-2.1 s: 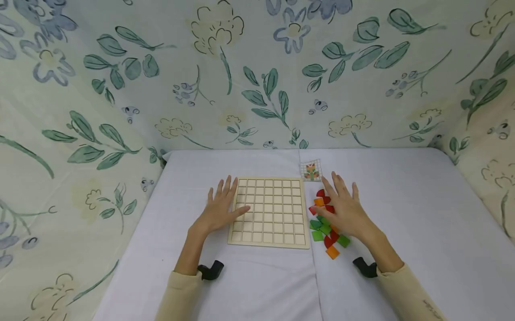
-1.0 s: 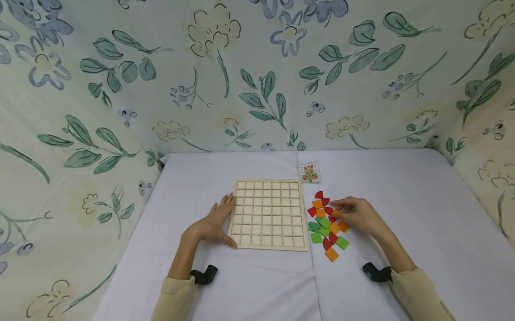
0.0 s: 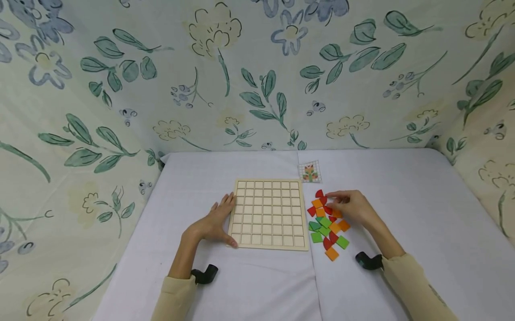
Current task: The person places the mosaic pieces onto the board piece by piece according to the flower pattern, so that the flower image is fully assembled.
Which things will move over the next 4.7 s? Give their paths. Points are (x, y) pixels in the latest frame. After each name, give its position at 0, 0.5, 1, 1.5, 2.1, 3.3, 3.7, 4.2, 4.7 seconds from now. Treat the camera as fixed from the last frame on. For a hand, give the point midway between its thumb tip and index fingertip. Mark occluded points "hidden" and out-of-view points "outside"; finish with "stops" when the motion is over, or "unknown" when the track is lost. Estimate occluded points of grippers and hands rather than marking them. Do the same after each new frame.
red quarter-circle tile: (323, 201) (322, 200) (324, 197) (326, 197) (328, 197) (325, 190) (304, 188) (282, 191) (278, 193)
right hand: (332, 201) (330, 199) (331, 197) (332, 198) (331, 198) (330, 192) (308, 190) (287, 193) (282, 194)

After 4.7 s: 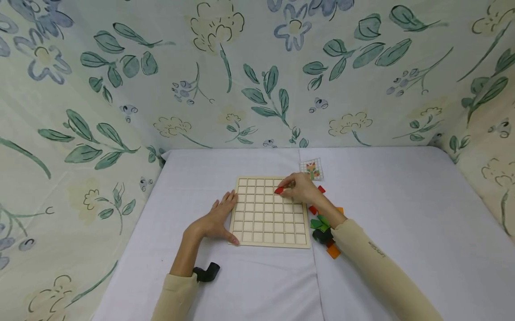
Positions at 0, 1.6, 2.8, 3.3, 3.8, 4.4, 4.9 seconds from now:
right hand: (284, 192) (283, 190) (336, 203) (341, 215) (338, 214) stops

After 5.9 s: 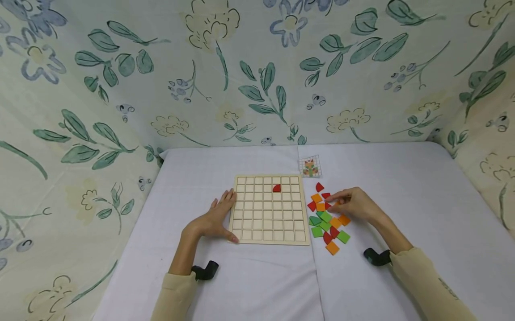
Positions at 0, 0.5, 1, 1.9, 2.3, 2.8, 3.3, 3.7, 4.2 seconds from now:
red triangle tile: (327, 206) (326, 205) (328, 200) (330, 197) (329, 197) (327, 195) (296, 190) (272, 187) (269, 187)
right hand: (333, 206) (331, 206) (332, 202) (334, 198) (334, 197) (334, 195) (301, 190) (278, 186) (276, 186)

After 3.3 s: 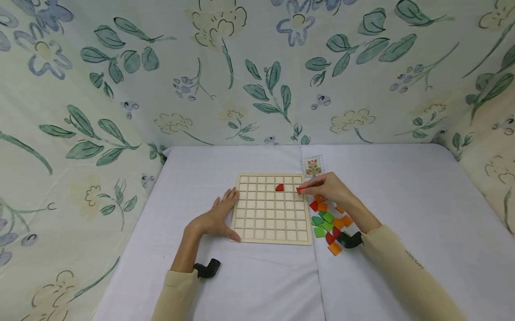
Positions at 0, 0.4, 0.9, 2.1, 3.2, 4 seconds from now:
red triangle tile: (299, 190) (275, 186) (273, 186) stops
right hand: (305, 190) (281, 186) (279, 186) (275, 186) (331, 189) (336, 199)

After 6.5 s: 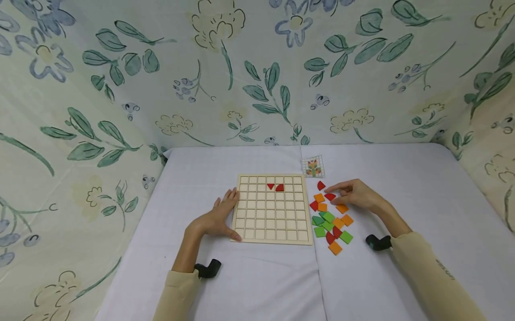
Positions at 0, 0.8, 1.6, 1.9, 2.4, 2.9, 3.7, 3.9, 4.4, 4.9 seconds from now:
red quarter-circle tile: (330, 196) (332, 196) (332, 196) (328, 193) (283, 185) (265, 187) (261, 187) stops
right hand: (334, 198) (337, 197) (337, 198) (333, 194) (288, 186) (268, 188) (264, 188) (264, 188) (276, 187) (319, 186)

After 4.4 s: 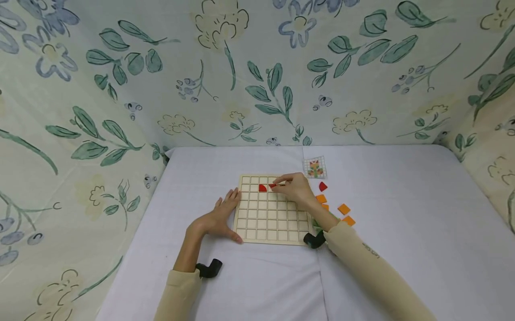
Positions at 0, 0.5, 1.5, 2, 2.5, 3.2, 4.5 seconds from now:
orange square tile: (321, 198) (321, 198) (321, 198) (323, 197) (325, 194) (325, 195) (285, 197)
right hand: (278, 187) (321, 187) (330, 198) (332, 196) (333, 195) (333, 197) (292, 197)

